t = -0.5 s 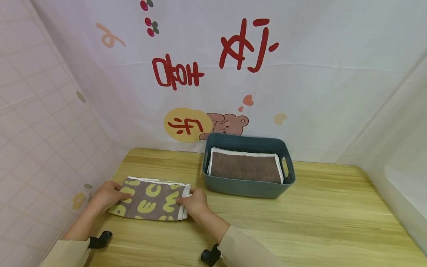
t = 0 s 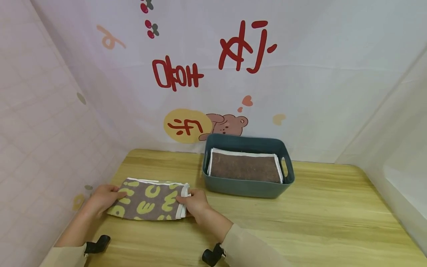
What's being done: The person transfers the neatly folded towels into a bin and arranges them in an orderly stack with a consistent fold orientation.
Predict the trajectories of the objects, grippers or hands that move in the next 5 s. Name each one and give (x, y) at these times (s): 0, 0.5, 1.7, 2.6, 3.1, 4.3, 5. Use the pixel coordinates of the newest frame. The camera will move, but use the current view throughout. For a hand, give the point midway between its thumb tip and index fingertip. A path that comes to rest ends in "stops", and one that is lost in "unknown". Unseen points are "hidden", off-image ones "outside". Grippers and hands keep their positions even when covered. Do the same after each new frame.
folded brown towel with yellow letters: (150, 200) (149, 197) (165, 176) (203, 158) (221, 154) (243, 158) (247, 160)
right hand: (177, 197) (179, 195) (202, 170) (241, 154) (258, 149) (277, 154) (279, 157)

